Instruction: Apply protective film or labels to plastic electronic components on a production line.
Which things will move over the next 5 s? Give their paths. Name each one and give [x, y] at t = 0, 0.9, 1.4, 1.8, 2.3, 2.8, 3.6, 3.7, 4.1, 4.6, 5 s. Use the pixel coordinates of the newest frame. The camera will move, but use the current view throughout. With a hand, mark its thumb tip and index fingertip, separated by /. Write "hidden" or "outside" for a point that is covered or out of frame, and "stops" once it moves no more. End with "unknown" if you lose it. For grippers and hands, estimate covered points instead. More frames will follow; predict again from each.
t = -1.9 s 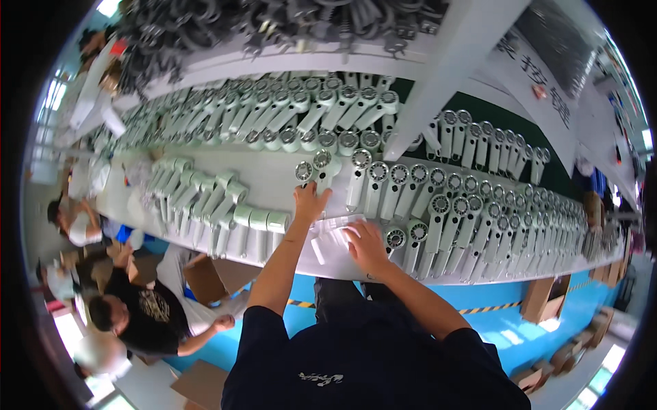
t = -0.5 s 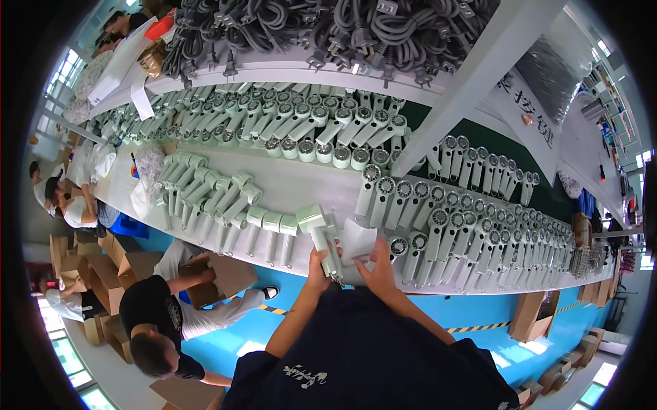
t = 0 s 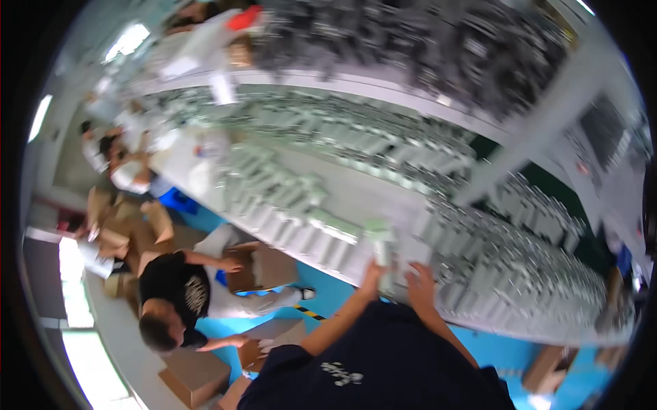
pair of pale green hair dryer bodies: [383, 251] [391, 251] [377, 253] [384, 255] [382, 253] [383, 254] [394, 256] [394, 257] [395, 254] [386, 276] [387, 273]
white label backing sheet: [413, 256] [404, 254] [399, 253] [407, 267] [409, 266] [406, 269] [405, 280] [407, 284] [401, 266] stops
left hand: [388, 268]/[393, 254] [393, 249]/[399, 249] [376, 248]/[384, 251] [380, 252]/[390, 254] [378, 248]/[389, 251] [383, 250]/[391, 254] [395, 261]/[401, 262] [394, 262]/[401, 264] [395, 258]/[402, 261] [390, 262]/[396, 276] [390, 262]/[398, 275]
right hand: [408, 277]/[414, 265] [413, 275]/[415, 267] [402, 277]/[404, 271] [407, 281]/[409, 276] [407, 281]/[409, 277] [411, 281]/[412, 277] [411, 292]/[412, 289] [414, 293]/[416, 290] [428, 293]/[430, 291] [388, 284]/[390, 280] [384, 279]/[385, 277]

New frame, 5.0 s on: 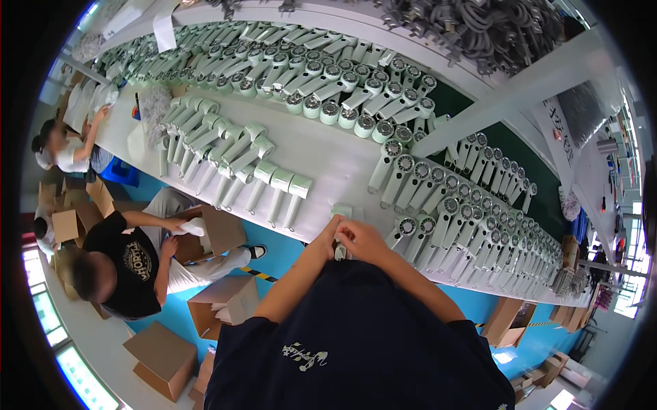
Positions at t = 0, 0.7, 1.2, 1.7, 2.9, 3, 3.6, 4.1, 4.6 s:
right hand: [341, 235]/[342, 233] [348, 234]/[349, 230] [347, 233]/[349, 231] [348, 234]/[349, 231] [348, 227]/[358, 210] [346, 228]/[357, 207] [348, 251]/[358, 225] [349, 247]/[350, 240] [350, 251]/[351, 248]

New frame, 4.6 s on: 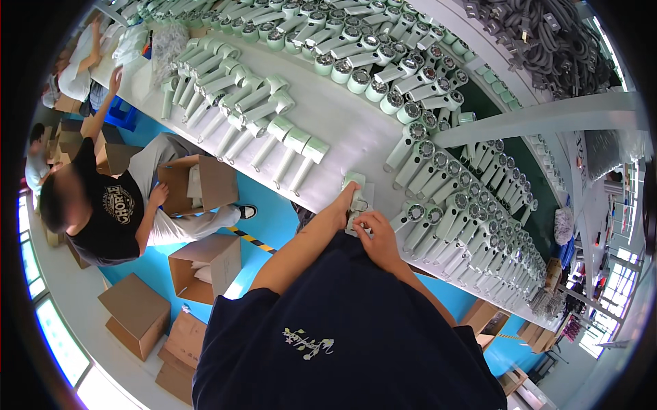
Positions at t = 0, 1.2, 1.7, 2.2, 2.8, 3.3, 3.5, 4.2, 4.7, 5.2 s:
pair of pale green hair dryer bodies: [355, 200] [357, 199] [358, 200] [359, 200] [359, 202] [355, 199] [355, 199] [313, 116] [315, 110] [310, 109]
left hand: [358, 186]/[370, 199] [359, 186]/[370, 197] [359, 186]/[370, 197] [361, 185]/[368, 198] [362, 185]/[367, 198] [358, 185]/[367, 199] [359, 186]/[366, 199] [318, 136]/[307, 117] [314, 106]/[314, 118] [314, 107]/[312, 117]
right hand: [358, 227]/[359, 224] [358, 223]/[361, 223] [358, 224]/[361, 223] [358, 224]/[361, 222] [359, 224]/[362, 221] [352, 223]/[364, 208] [354, 220]/[367, 207] [392, 232]/[395, 227] [384, 230]/[385, 226] [374, 222]/[372, 218]

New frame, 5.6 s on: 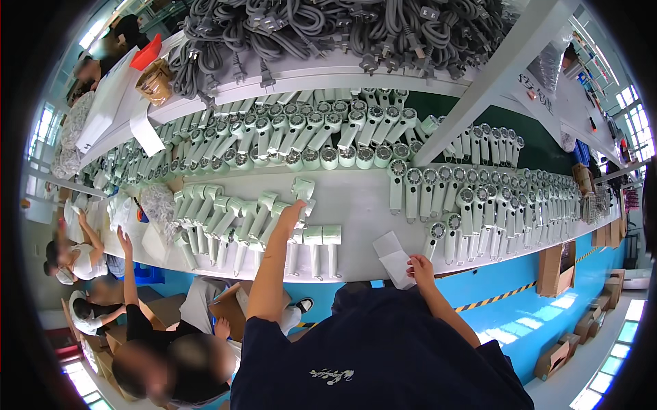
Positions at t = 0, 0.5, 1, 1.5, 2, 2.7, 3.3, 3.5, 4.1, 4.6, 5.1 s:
pair of pale green hair dryer bodies: [302, 201] [316, 214] [308, 216] stops
white label backing sheet: [395, 259] [400, 259] [422, 250] [435, 234] [445, 255] [420, 272] [412, 259] [417, 256] [407, 267] [418, 305] [427, 314]
left hand: [302, 203]/[304, 213] [323, 217]/[322, 219] [345, 239]/[332, 219] [397, 262]/[393, 250] [405, 262]/[402, 250] [403, 256]/[402, 253] [406, 252]/[400, 237] [410, 248]/[402, 233] [412, 270]/[401, 256] [389, 306]/[384, 299] [412, 311]/[404, 303]
right hand: [412, 258]/[409, 256] [405, 263]/[413, 256] [413, 252]/[414, 254] [415, 228]/[412, 218] [424, 258]/[423, 243] [422, 262]/[422, 258] [429, 250]/[426, 238] [438, 236]/[436, 230] [434, 268]/[435, 259] [438, 296]/[438, 292] [507, 314]/[504, 313]

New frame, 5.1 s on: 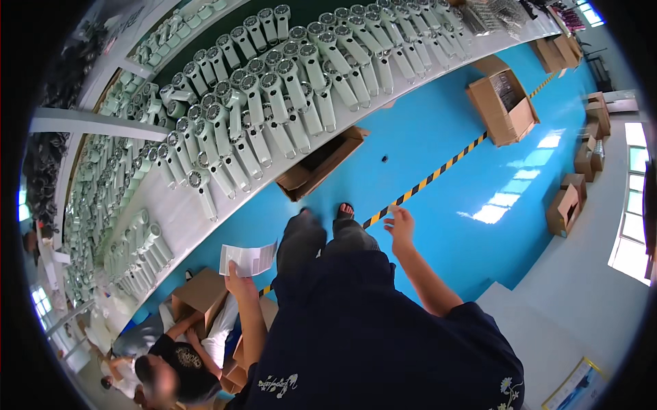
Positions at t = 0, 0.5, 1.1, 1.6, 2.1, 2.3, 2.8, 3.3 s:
white label backing sheet: [247, 259] [251, 286] [213, 238] [189, 194] stops
left hand: [229, 263]/[229, 257] [244, 286]/[241, 283] [203, 237]/[187, 233] [184, 181]/[168, 164] [239, 193]/[225, 189] [249, 177]/[229, 176] [242, 172]/[225, 174] [231, 175]/[241, 177]
right hand: [392, 208]/[389, 208] [394, 204]/[395, 204] [350, 159]/[351, 158] [316, 159]/[318, 158] [315, 150]/[317, 149] [318, 147]/[322, 145] [314, 127]/[320, 126] [278, 121]/[279, 119]

